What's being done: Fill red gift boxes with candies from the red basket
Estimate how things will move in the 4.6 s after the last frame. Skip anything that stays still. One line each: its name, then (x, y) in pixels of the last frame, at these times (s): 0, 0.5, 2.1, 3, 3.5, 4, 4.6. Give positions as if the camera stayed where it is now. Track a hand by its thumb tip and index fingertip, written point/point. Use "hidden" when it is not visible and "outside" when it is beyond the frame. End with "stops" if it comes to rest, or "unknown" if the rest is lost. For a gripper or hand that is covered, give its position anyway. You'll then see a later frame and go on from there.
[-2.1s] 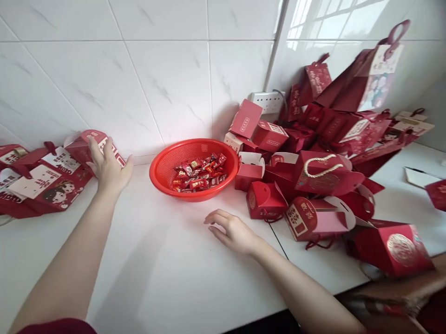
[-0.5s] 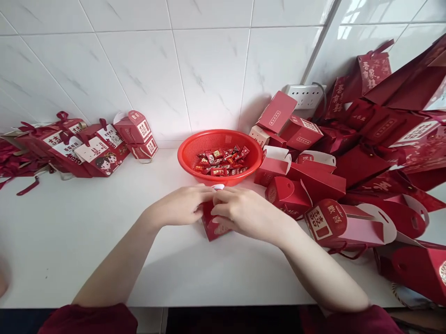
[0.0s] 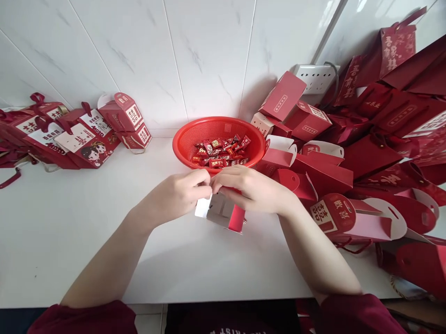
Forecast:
red gift box with gold rope handles: (224, 210) (217, 200) (217, 202) (216, 206) (219, 199) (220, 202) (216, 219)
dark red candy packet with white emblem: hidden hidden hidden (226, 146) (223, 143) (213, 212) (213, 212)
dark candy with pale label: hidden hidden hidden hidden (241, 144) (237, 164) (242, 158)
right hand: (227, 190)/(216, 198) (241, 198)/(221, 199) (228, 146)/(229, 141) (226, 157)/(224, 151) (229, 152)/(227, 138) (240, 167)/(217, 156) (250, 158)/(237, 150)

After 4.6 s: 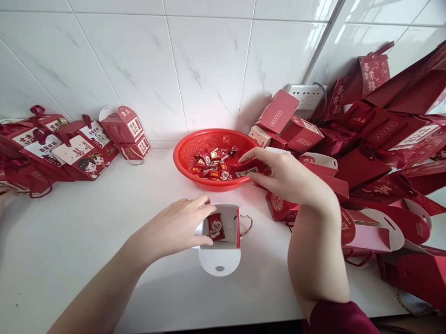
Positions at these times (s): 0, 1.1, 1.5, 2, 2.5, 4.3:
red gift box with gold rope handles: (221, 234) (221, 229) (225, 220) (228, 217) (228, 217) (228, 221)
red candy with gold lettering: hidden hidden (212, 153) (231, 173) (225, 179) (223, 212)
left hand: (211, 236)/(215, 223) (224, 254)/(228, 208) (227, 236)/(228, 197) (224, 175)/(226, 178) (219, 181)/(218, 185) (203, 215)/(215, 215)
right hand: (253, 172)/(241, 164) (217, 164)/(218, 161) (215, 151)/(213, 153) (242, 173)/(239, 177) (235, 175)/(236, 183) (243, 213)/(242, 215)

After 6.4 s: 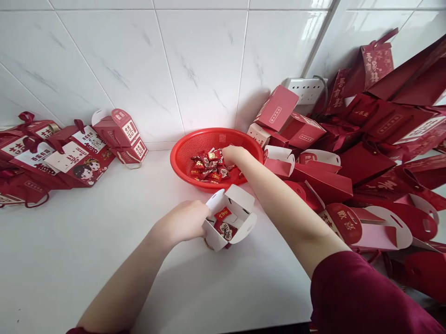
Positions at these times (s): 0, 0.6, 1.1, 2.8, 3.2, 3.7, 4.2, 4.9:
red candy with gold lettering: hidden hidden hidden hidden hidden (199, 170) (210, 175) (229, 194)
left hand: (204, 234)/(205, 232) (211, 245)/(208, 236) (212, 244)/(210, 237) (206, 239)/(204, 233) stops
right hand: (225, 164)/(225, 160) (241, 150)/(235, 147) unknown

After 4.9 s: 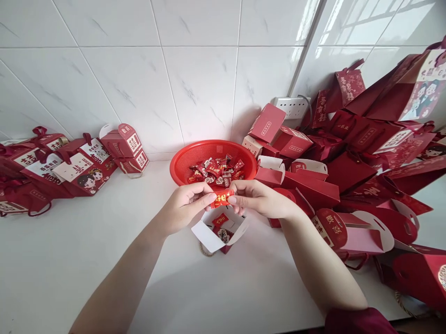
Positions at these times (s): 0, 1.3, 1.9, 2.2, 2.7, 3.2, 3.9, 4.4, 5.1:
red candy with gold lettering: (222, 198) (222, 204) (226, 205) (227, 204) (233, 169) hidden hidden hidden hidden
left hand: (217, 194)/(212, 207) (219, 204)/(213, 214) (219, 207)/(216, 215) (214, 209)/(213, 213) (215, 217)/(219, 218) (212, 241)/(216, 238) (207, 244)/(209, 241) (207, 243)/(208, 242) (208, 240)/(209, 237)
right hand: (229, 200)/(233, 204) (230, 205)/(231, 216) (237, 204)/(240, 213) (238, 205)/(247, 211) (240, 176)/(243, 185) (220, 159)/(220, 165) (195, 166)/(196, 165) (199, 177)/(200, 175) (205, 175)/(206, 173)

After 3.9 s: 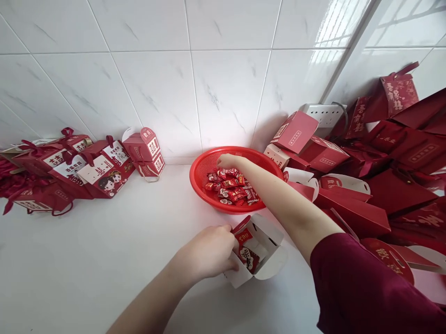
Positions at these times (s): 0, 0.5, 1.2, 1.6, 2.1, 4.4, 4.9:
right hand: (216, 172)/(216, 171) (219, 185)/(219, 181) (225, 183)/(226, 180) (231, 176)/(234, 175) (232, 184)/(232, 181) (242, 176)/(243, 173) (246, 186)/(245, 183)

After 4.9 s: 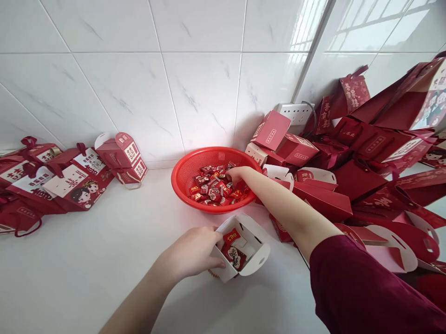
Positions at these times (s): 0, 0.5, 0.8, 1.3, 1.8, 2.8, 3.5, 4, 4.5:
red and white wrapped candy: hidden (229, 182) (231, 165) (249, 208) (241, 222) (234, 219) (240, 225) (248, 254) (248, 254)
left hand: (223, 265)/(221, 258) (223, 260)/(227, 252) (220, 231)/(217, 230) (236, 218)/(236, 211) (231, 223)/(232, 220) (232, 224)/(233, 220) (234, 228)/(235, 223) (216, 229)/(223, 240) (223, 237)/(231, 245)
right hand: (229, 186)/(229, 183) (224, 185)/(224, 181) (225, 172)/(227, 167) (240, 212)/(228, 216) (248, 215)/(246, 229) (240, 222)/(237, 216) (247, 233)/(242, 225) (250, 216)/(245, 220) (254, 230)/(255, 236)

